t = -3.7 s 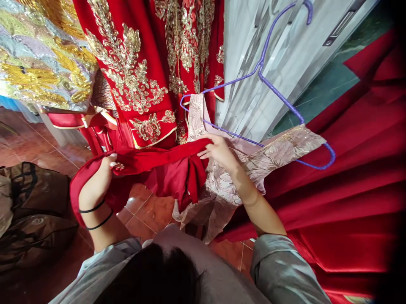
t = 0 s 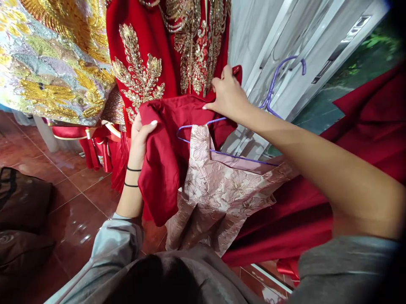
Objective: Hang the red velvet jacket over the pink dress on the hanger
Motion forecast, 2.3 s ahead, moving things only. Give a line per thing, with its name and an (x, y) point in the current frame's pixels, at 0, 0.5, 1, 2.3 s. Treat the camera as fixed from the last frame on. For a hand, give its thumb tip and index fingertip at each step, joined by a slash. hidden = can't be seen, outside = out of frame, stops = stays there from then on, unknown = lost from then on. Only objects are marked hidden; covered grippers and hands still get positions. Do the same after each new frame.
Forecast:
red velvet jacket: (168, 145) (204, 148) (204, 159) (215, 176)
left hand: (156, 122)/(157, 113) (231, 133)/(229, 121) (209, 127)/(209, 121) (204, 130)/(205, 127)
right hand: (209, 101)/(211, 89) (227, 85)/(228, 92) (225, 96)/(222, 101) unknown

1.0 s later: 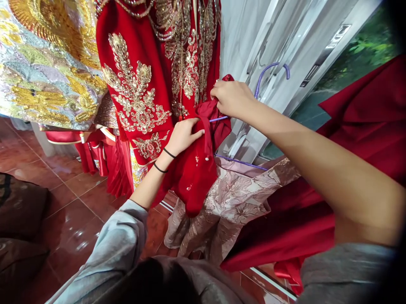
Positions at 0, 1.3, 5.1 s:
red velvet jacket: (197, 160) (206, 177) (213, 158)
left hand: (201, 130)/(201, 124) (194, 132)/(196, 129) (234, 127)/(227, 116)

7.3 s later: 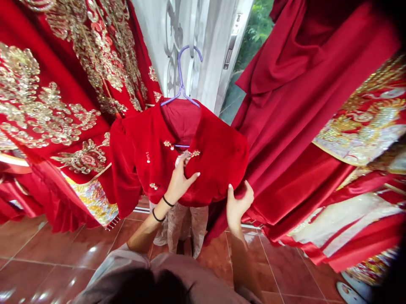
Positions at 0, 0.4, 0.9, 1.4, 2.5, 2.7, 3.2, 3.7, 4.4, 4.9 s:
red velvet jacket: (181, 152) (182, 154) (185, 154) (183, 156) (182, 156) (183, 155) (178, 159) (179, 162) (183, 155) (181, 160)
left hand: (198, 172)/(191, 157) (176, 182)/(180, 183) (175, 160)/(165, 152) (167, 150)/(166, 154) (162, 148)/(161, 151) (164, 147)/(163, 149) (139, 119)/(141, 119) (148, 121)/(143, 113) (173, 154)/(163, 148) (151, 158)/(169, 162)
right hand: (229, 186)/(240, 180) (163, 206)/(184, 176) (208, 192)/(209, 188) (209, 198)/(206, 200) unknown

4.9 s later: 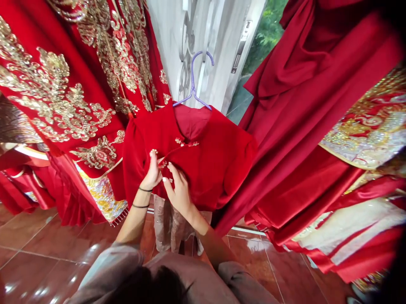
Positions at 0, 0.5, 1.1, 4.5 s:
left hand: (161, 155)/(177, 160) (158, 158)/(157, 161) (158, 152)/(159, 157) (129, 145)/(123, 137)
right hand: (165, 176)/(165, 161) (214, 203)/(210, 209) unknown

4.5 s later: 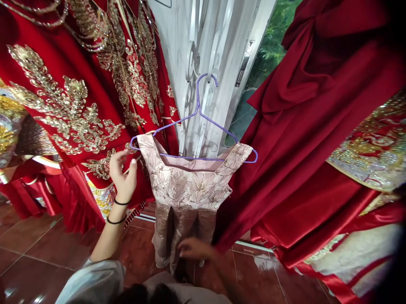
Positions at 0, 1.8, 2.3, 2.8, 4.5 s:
pink brocade dress: (189, 194) hidden hidden (188, 212) (203, 189)

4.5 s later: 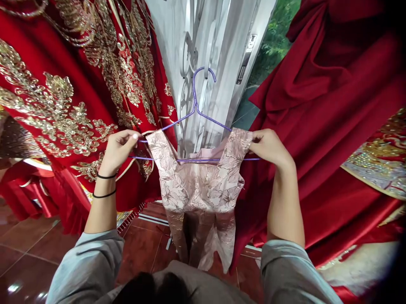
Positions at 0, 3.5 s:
pink brocade dress: (200, 194) (191, 190)
left hand: (139, 136)/(141, 138) (193, 244)/(197, 230)
right hand: (244, 139)/(248, 144) (198, 227)/(199, 229)

